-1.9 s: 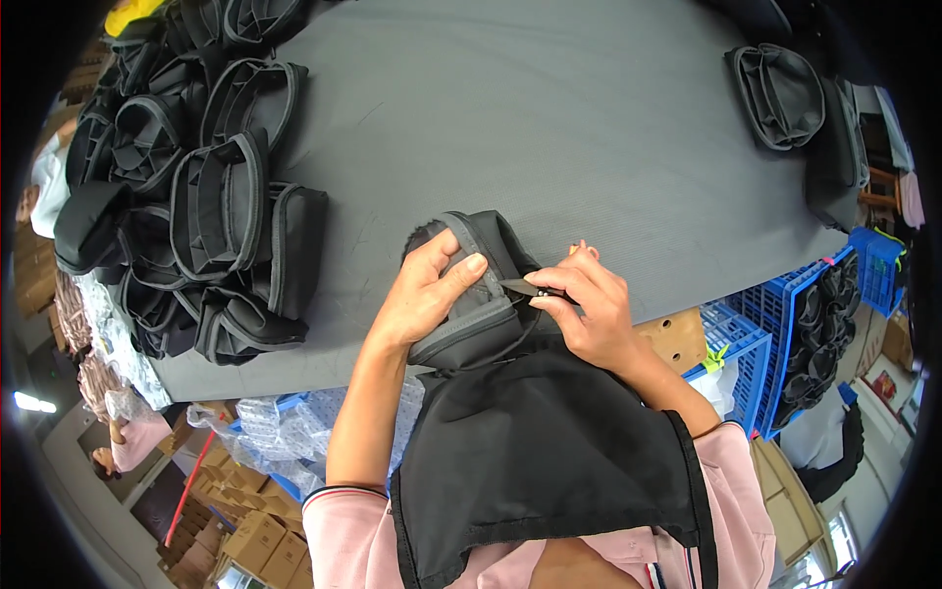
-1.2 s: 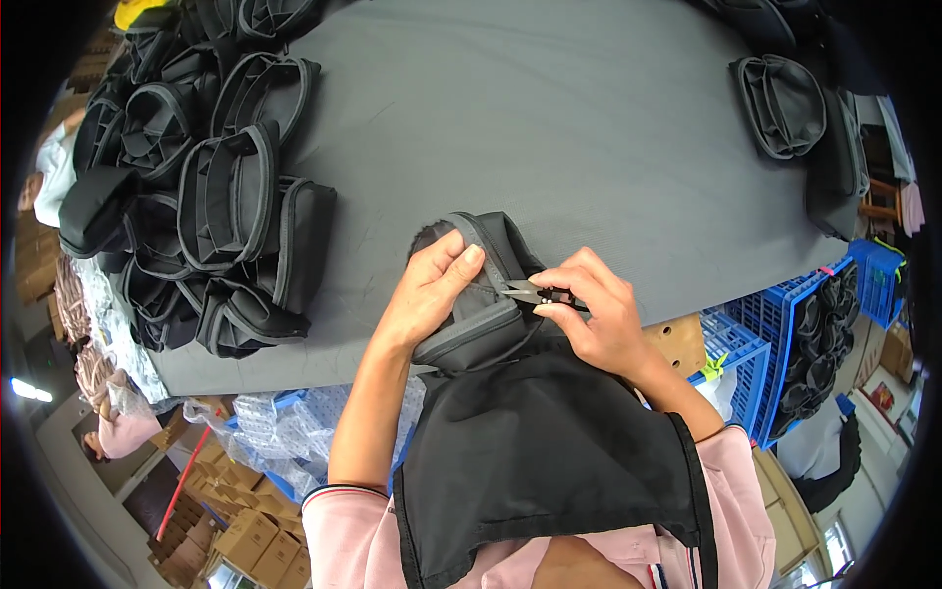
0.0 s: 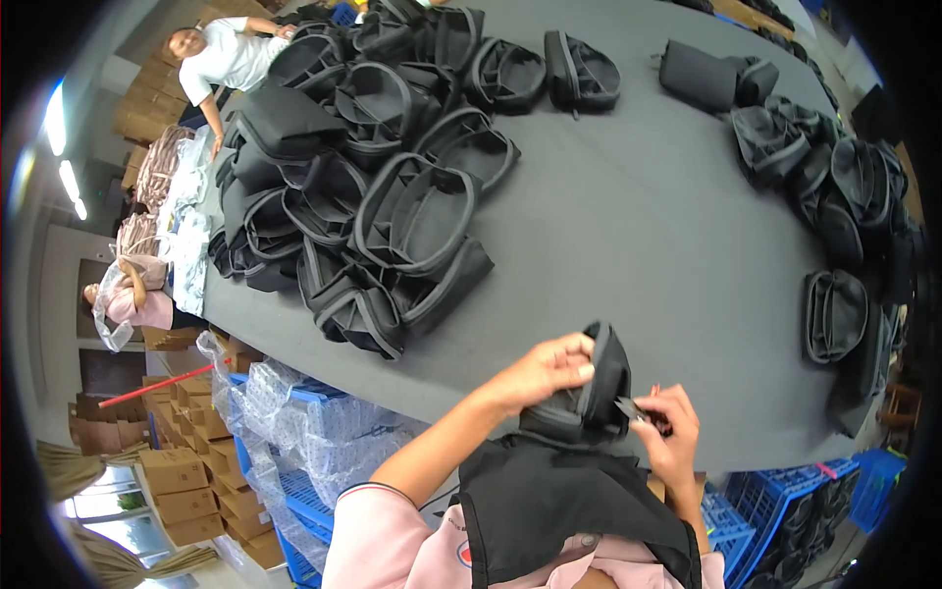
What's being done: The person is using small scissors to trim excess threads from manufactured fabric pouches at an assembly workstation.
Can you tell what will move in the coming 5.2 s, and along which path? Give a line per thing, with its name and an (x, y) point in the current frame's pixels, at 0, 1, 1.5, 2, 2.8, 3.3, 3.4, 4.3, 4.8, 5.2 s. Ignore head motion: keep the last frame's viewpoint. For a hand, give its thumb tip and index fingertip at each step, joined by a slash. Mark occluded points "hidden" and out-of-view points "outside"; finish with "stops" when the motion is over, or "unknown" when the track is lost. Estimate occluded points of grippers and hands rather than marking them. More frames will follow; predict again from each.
small black thread scissors: (642, 415) (641, 383) (713, 360) (688, 348) (645, 364) (741, 290) (786, 283) (702, 271) (655, 344) (640, 359)
black fabric pouch: (584, 392) (216, 261) (281, 251) (244, 275) (274, 324) (287, 325) stops
black fabric pouch: (767, 143) (767, 143) (767, 143) (767, 143) (767, 143) (767, 143) (767, 143) (640, 245) (566, 286) (549, 323)
left hand: (597, 373)/(599, 372) (257, 256)/(246, 272) (281, 273)/(272, 279) (265, 313)/(255, 299) (287, 331)/(283, 324) (276, 331)/(247, 321) (267, 313)/(231, 312) (660, 300)/(662, 266) (620, 307)/(597, 310) (601, 348)/(585, 351)
right hand: (637, 427)/(641, 410) (638, 392)/(642, 375) (698, 350)/(691, 354) (672, 343)/(664, 347) (631, 363)/(626, 367) (738, 284)/(733, 284) (772, 267)/(771, 260) (701, 272)/(703, 268) (647, 329)/(636, 329) (615, 357)/(617, 358)

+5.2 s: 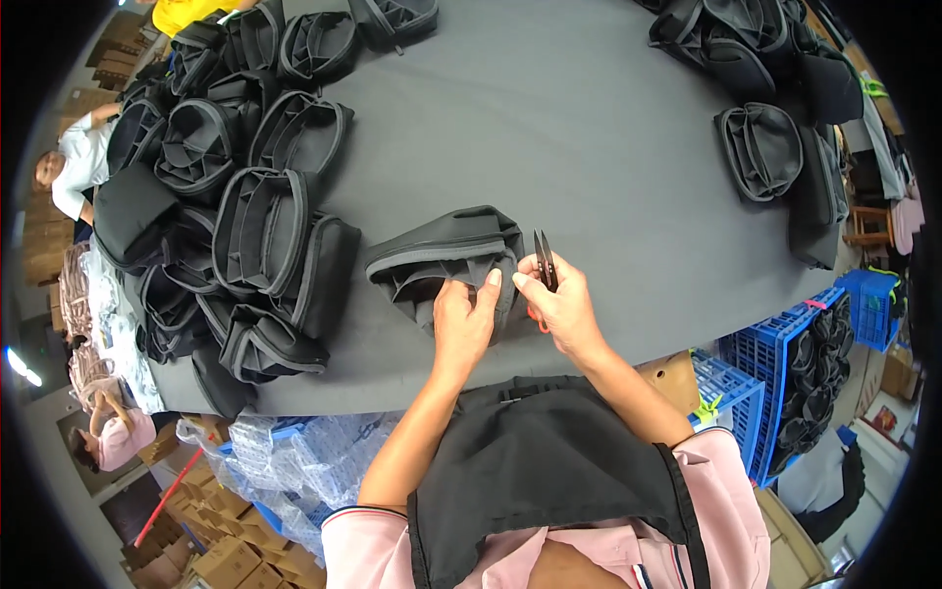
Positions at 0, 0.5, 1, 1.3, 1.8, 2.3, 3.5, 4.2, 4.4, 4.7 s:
small black thread scissors: (546, 267) (550, 292) (558, 288) (557, 290) (567, 290) (569, 298) (532, 273) (558, 288) (557, 297) (559, 340)
black fabric pouch: (447, 265) (451, 263) (460, 269) (462, 273) (464, 275) (466, 266) (475, 258) (477, 321) (477, 315) (486, 322)
left hand: (497, 272)/(487, 280) (495, 263)/(495, 279) (509, 274)/(506, 275) (516, 276)/(508, 282) (521, 279)/(513, 281) (524, 262)/(502, 279) (494, 295)/(476, 272) (519, 361)/(516, 347) (519, 345)/(515, 324) (537, 364)/(535, 336)
right hand: (516, 275)/(521, 274) (536, 296)/(540, 274) (547, 296)/(551, 275) (558, 298)/(556, 275) (566, 297)/(562, 278) (559, 307)/(558, 286) (517, 283)/(516, 270) (535, 288)/(537, 288) (543, 300)/(550, 285) (565, 348)/(559, 324)

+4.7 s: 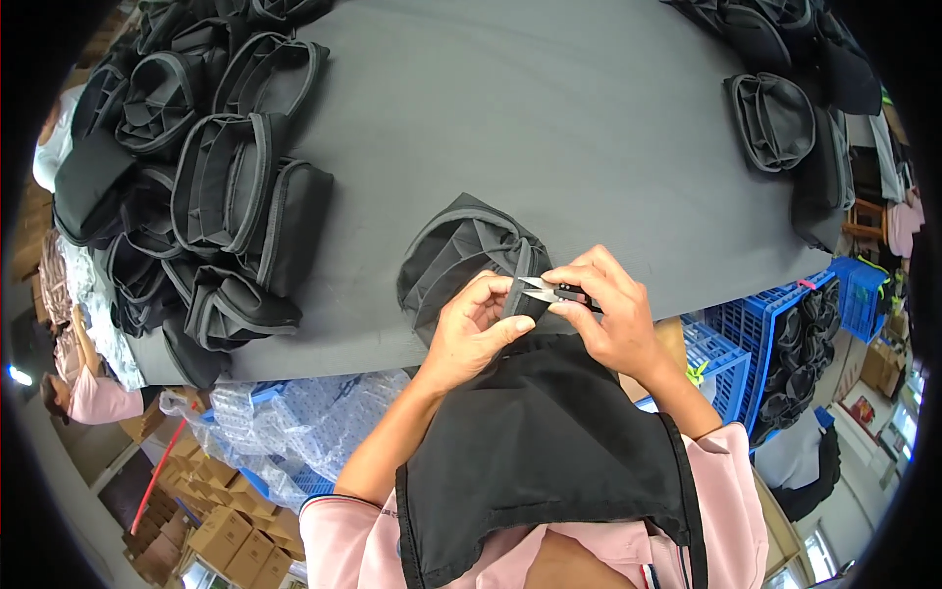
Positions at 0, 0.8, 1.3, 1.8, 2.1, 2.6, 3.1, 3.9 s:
small black thread scissors: (556, 293) (563, 287) (567, 286) (574, 280) (568, 266) (528, 211) (562, 268) (535, 270)
black fabric pouch: (471, 271) (487, 257) (471, 269) (476, 266) (453, 271) (445, 259) stops
left hand: (530, 320)/(528, 288) (518, 318)/(518, 305) (499, 288)/(524, 283) (508, 282)/(528, 295) (419, 202)/(453, 205) (521, 247)/(490, 249) (502, 227)/(479, 234) (503, 226)/(480, 235)
right hand: (562, 302)/(557, 276) (548, 302)/(547, 276) (561, 297)/(565, 272) (565, 286)/(569, 266) (533, 282)/(552, 241) (506, 222)/(516, 223) (540, 263)/(548, 246) (532, 277)/(537, 256)

